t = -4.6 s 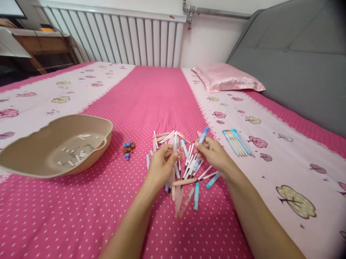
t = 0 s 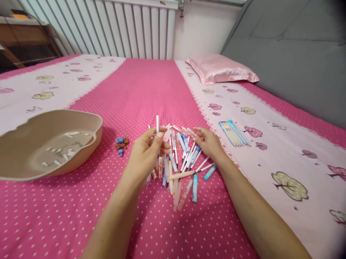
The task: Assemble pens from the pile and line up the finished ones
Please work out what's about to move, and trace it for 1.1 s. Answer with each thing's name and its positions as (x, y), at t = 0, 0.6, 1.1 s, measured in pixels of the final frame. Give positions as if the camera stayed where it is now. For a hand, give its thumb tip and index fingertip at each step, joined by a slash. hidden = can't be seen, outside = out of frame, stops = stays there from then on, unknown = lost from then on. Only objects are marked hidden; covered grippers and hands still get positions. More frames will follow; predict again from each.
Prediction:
white pen refill with translucent grip: (158, 131) (173, 139) (180, 141)
translucent pink pen barrel: (193, 133) (201, 116) (199, 120)
left hand: (166, 131)/(167, 131) (180, 145)/(172, 145) (183, 149)/(177, 150)
right hand: (194, 138)/(193, 129) (200, 122)/(197, 122) (196, 122)/(194, 127)

